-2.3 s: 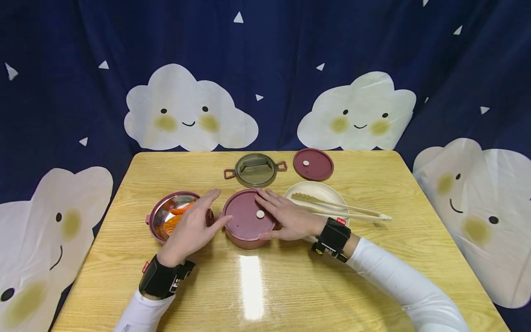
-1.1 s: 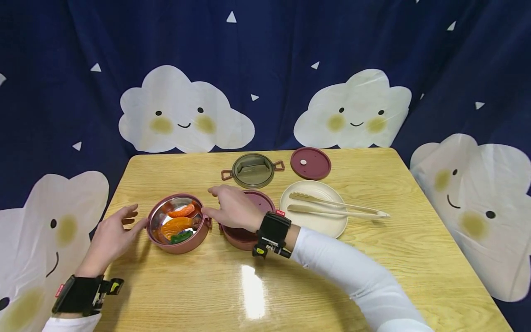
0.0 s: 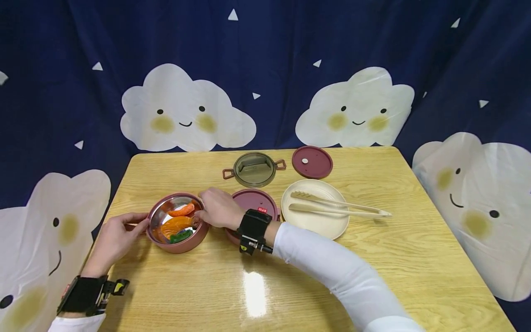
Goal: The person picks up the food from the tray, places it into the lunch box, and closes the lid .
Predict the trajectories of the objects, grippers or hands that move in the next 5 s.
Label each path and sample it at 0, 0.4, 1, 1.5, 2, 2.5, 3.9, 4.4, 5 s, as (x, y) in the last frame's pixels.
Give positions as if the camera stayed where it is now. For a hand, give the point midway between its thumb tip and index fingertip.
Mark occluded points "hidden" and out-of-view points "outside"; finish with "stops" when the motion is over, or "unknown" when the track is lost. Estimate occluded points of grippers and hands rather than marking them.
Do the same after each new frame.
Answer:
maroon lid with white valve: (312, 162) (312, 162) (312, 162) (312, 162) (311, 163) (316, 164) (284, 153) (250, 169) (209, 195)
right hand: (201, 207) (232, 164) (303, 141) (329, 156) (333, 165) (338, 163) (304, 146) (271, 158) (231, 178)

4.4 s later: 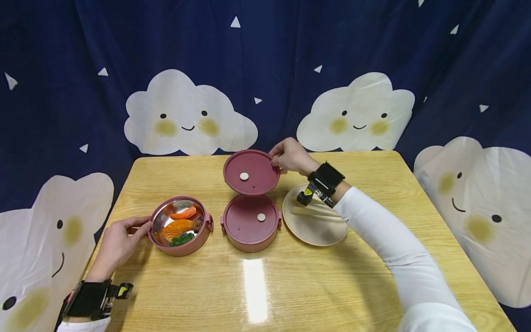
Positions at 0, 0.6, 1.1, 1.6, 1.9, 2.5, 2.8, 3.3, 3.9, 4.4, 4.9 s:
maroon lid with white valve: (251, 172) (210, 198) (194, 216) (186, 217) (181, 218) (180, 219) stops
left hand: (154, 222) (154, 221) (154, 221) (154, 221) (154, 222) (156, 222) (154, 222) (159, 218) (177, 222) stops
right hand: (273, 162) (232, 181) (215, 194) (208, 197) (202, 197) (198, 200) (199, 201) (198, 203) (189, 217) unknown

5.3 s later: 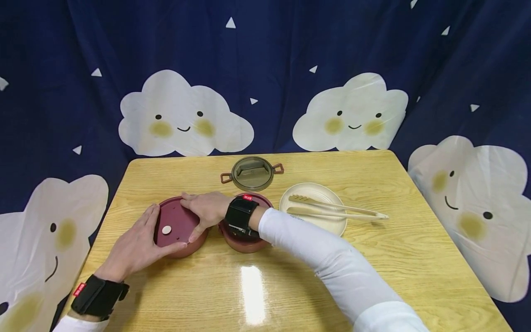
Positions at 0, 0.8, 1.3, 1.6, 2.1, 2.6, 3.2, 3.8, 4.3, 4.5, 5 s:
pink lunch box tier with steel interior and food: (184, 253) (184, 253) (179, 250) (180, 251) (175, 248) (171, 240) (182, 231) (213, 225) (237, 228) (243, 230) (247, 235)
maroon lid with white valve: (176, 224) (175, 223) (175, 222) (175, 223) (171, 220) (167, 213) (177, 203) (211, 195) (238, 199) (244, 201) (248, 206)
left hand: (173, 223) (155, 221) (155, 224) (154, 223) (149, 222) (143, 216) (152, 205) (186, 197) (214, 201) (220, 203) (224, 208)
right hand: (186, 221) (198, 218) (199, 216) (199, 215) (200, 213) (196, 206) (205, 193) (237, 185) (262, 187) (267, 191) (272, 196)

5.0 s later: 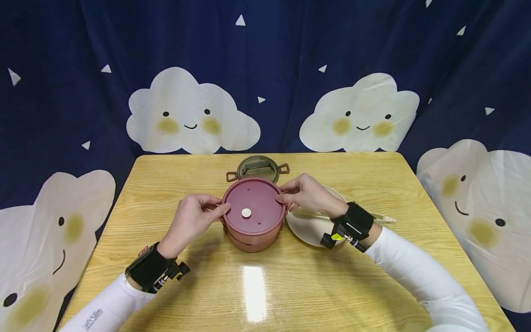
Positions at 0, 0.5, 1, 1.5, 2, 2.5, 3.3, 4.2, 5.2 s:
pink lunch box tier with steel interior and food: (254, 237) (253, 237) (252, 237) (252, 237) (249, 238) (243, 238) stops
maroon lid with white valve: (254, 206) (253, 206) (252, 205) (252, 205) (249, 206) (242, 207) stops
left hand: (230, 207) (228, 206) (228, 206) (229, 205) (226, 205) (218, 206) (214, 207) (216, 217) (207, 220)
right hand: (278, 196) (276, 197) (276, 196) (276, 197) (275, 198) (267, 198) (273, 198) (270, 213) (280, 217)

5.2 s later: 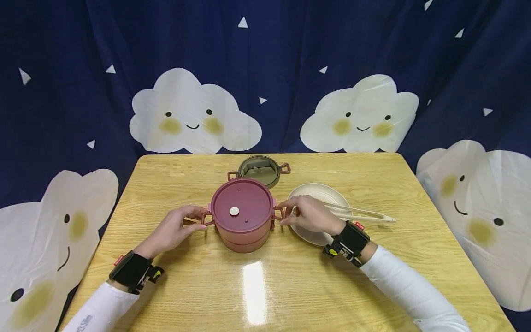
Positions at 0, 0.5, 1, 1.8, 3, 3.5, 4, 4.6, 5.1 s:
left hand: (209, 219) (213, 221) (216, 220) (202, 210) (220, 213) stops
right hand: (281, 216) (275, 218) (274, 218) (283, 208) (272, 212) stops

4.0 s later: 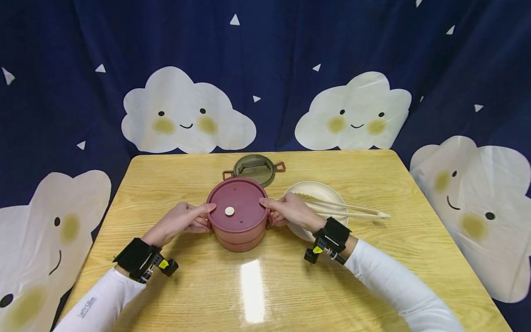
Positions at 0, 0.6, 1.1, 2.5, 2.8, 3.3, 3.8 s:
left hand: (218, 212) (217, 214) (218, 212) (211, 203) stops
right hand: (267, 210) (266, 210) (265, 210) (265, 190) (259, 176) (250, 160) (247, 168)

